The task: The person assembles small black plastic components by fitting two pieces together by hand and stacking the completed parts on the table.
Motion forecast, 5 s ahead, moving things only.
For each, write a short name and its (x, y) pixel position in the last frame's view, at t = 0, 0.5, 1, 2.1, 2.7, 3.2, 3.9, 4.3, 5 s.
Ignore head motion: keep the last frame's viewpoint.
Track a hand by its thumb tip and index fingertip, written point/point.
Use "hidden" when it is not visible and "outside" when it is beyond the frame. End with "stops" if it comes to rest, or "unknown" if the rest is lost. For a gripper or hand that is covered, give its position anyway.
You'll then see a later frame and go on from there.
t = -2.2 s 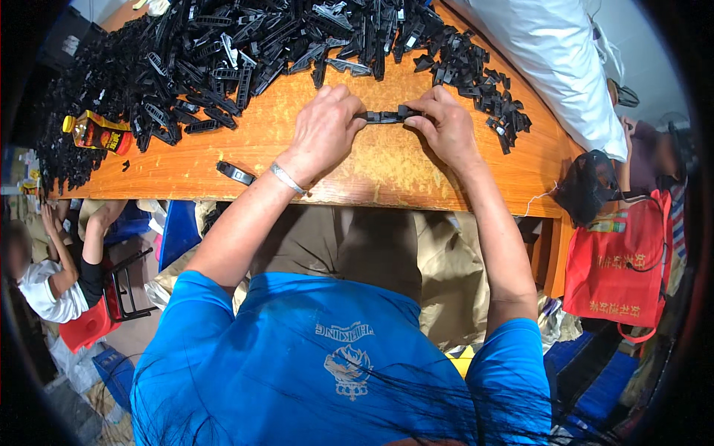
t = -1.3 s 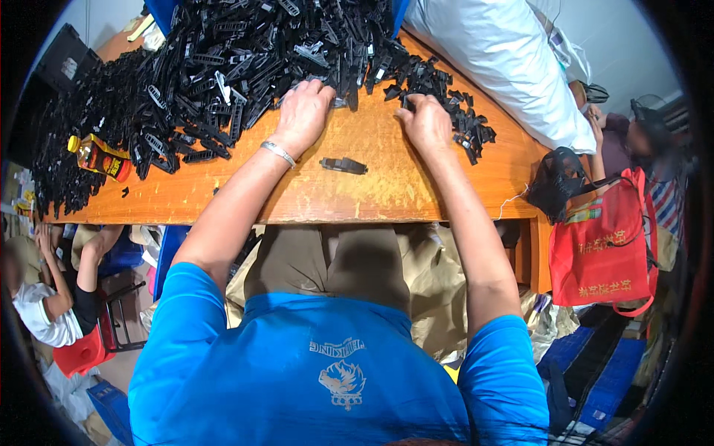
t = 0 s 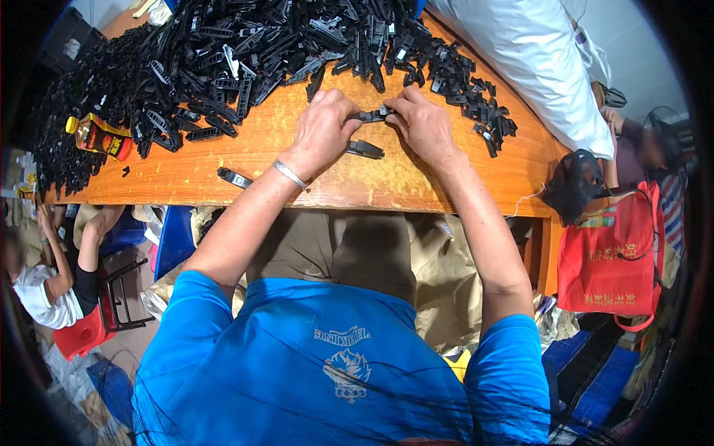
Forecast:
black plastic clip: (368, 115) (364, 129) (364, 148) stops
black plastic clip: hidden hidden (324, 74) (370, 129) (362, 122) (360, 118) (369, 139) stops
left hand: (356, 123)/(354, 115) (351, 131)/(350, 123) (328, 94)/(317, 92) (363, 138)/(361, 128) (348, 118)/(341, 108) (348, 125)/(347, 115) (372, 105)/(362, 82) (356, 123)/(357, 105) (360, 122)/(360, 111)
right hand: (388, 119)/(389, 108) (373, 132)/(374, 121) (402, 82)/(411, 75) (378, 128)/(375, 130) (379, 127)/(380, 114) (373, 126)/(375, 115) (432, 85)/(439, 76) (441, 104)/(439, 97) (448, 106)/(443, 98)

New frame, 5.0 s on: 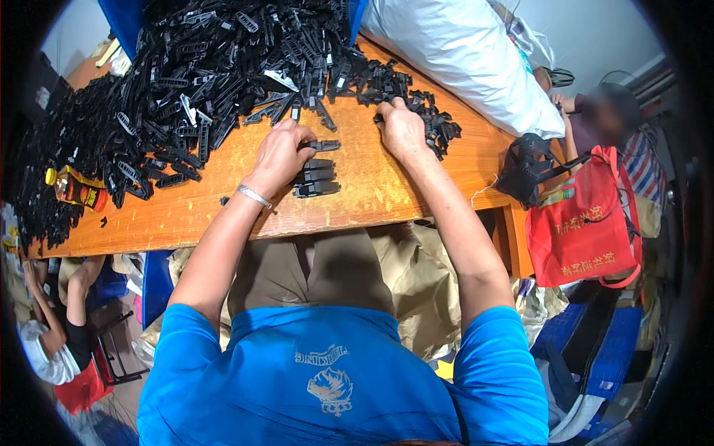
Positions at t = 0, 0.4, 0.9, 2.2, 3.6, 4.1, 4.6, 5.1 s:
black plastic clip: (321, 145) (318, 146) (323, 145) (323, 145) (329, 161) stops
black plastic clip: hidden hidden hidden hidden (346, 133) (336, 139) stops
small black plastic cap: (378, 118) (371, 132) (362, 151) (353, 159) hidden hidden hidden hidden
small black plastic cap: hidden hidden hidden hidden (370, 140) (363, 135) (353, 135) hidden
left hand: (309, 151)/(308, 142) (303, 154)/(303, 141) (309, 153)/(307, 141) (309, 152)/(306, 141) (337, 138)/(338, 130) (325, 145)/(321, 136) stops
right hand: (389, 122)/(384, 115) (372, 129)/(375, 125) (355, 155)/(362, 144) (351, 167)/(356, 154) (374, 145)/(369, 135) (366, 143)/(368, 137) (355, 141)/(354, 130) (340, 145)/(343, 135)

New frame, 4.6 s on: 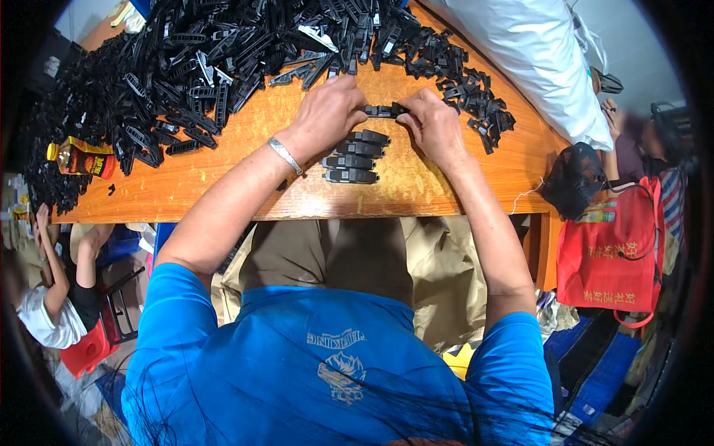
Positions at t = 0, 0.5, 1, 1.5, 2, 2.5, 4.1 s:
black plastic clip: (351, 176) (351, 176) (333, 181) (205, 251) hidden hidden hidden
black plastic clip: (349, 163) (349, 163) (330, 165) hidden hidden hidden hidden
black plastic clip: (359, 149) (359, 149) (334, 151) hidden hidden hidden hidden
black plastic clip: (368, 137) (368, 137) (345, 131) hidden hidden hidden hidden
black plastic clip: (379, 111) (375, 115) (342, 123) hidden hidden hidden hidden
left hand: (362, 115)/(359, 106) (362, 117)/(361, 102) (297, 201)/(267, 129) (204, 254)/(175, 204) (267, 155)/(263, 121) (332, 88)/(330, 58) (309, 163)/(317, 153)
right hand: (400, 116)/(400, 104) (382, 119)/(387, 107) (357, 185)/(352, 121) (235, 246)/(206, 196) (319, 176)/(316, 151) (402, 71)/(403, 57) (378, 147)/(378, 138)

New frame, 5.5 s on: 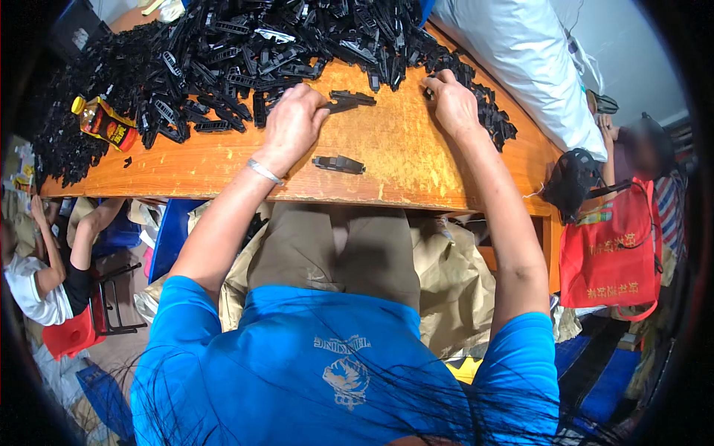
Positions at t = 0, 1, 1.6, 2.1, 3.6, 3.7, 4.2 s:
black plastic clip: (338, 106) (358, 134) (351, 129) (352, 134) (355, 148) stops
black plastic clip: (354, 97) (354, 97) (354, 97) (354, 97) (363, 112) (367, 113) (367, 125)
small black plastic cap: hidden hidden hidden hidden (398, 111) (381, 111) hidden
left hand: (323, 111)/(319, 105) (353, 149)/(343, 142) (335, 136)/(333, 125) (339, 139)/(340, 130) (349, 119)/(348, 109) (352, 120)/(349, 112) (354, 128)/(354, 117)
right hand: (434, 94)/(428, 86) (361, 149)/(365, 138) (371, 135)/(372, 123) (358, 141)/(362, 132) (407, 123)/(411, 116) (385, 117)/(387, 110) (376, 131)/(378, 121)

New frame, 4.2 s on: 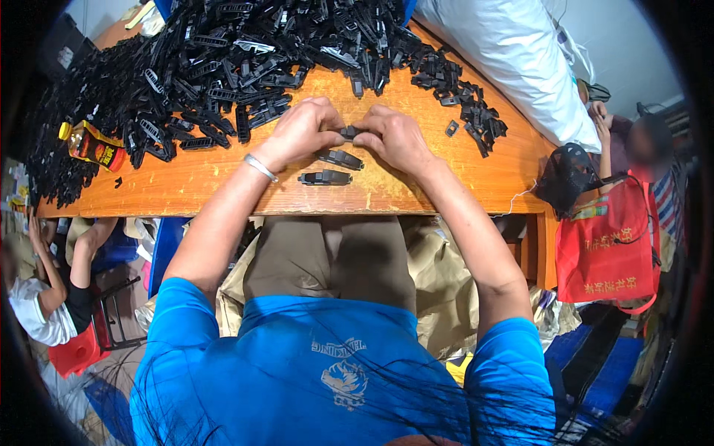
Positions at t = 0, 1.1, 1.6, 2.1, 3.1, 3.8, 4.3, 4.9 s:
black plastic clip: hidden (359, 117) (360, 115) (354, 111) (361, 133) stops
black plastic clip: hidden hidden hidden hidden hidden (368, 109) (370, 109) (370, 127)
small black plastic cap: (452, 128) (397, 138) (370, 112) hidden hidden hidden hidden hidden
left hand: (337, 136)/(337, 125) (351, 118)/(350, 104) (353, 114)/(346, 111) (339, 120)/(336, 111) (363, 79)/(349, 83) (350, 116)/(347, 105) (355, 115)/(351, 105) (347, 98)/(348, 85)
right hand: (360, 138)/(361, 127) (399, 140)/(398, 138) (372, 121)/(375, 106) (369, 117)/(371, 107) (423, 111)/(437, 106) (408, 120)/(404, 110) (381, 115)/(382, 105) (419, 87)/(413, 81)

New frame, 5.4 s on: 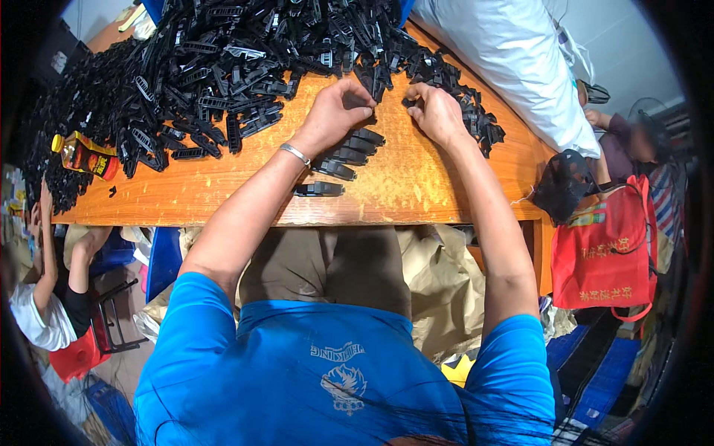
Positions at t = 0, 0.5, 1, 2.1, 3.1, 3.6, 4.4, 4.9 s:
black plastic clip: (356, 101) (373, 108) (363, 110) (377, 130) stops
black plastic clip: hidden hidden hidden hidden (387, 94) (387, 94) (387, 94) (397, 82)
left hand: (370, 110)/(368, 95) (370, 109)/(368, 105) (346, 115)/(341, 104) (356, 91)/(365, 77) (359, 109)/(366, 105) (361, 113)/(360, 99) (360, 120)/(359, 109) (394, 100)/(384, 93)
right hand: (415, 107)/(413, 95) (376, 109)/(374, 97) (378, 115)/(381, 99) (428, 107)/(429, 97) (403, 128)/(402, 121) (394, 119)/(397, 109) (383, 119)/(387, 110) (430, 91)/(442, 94)

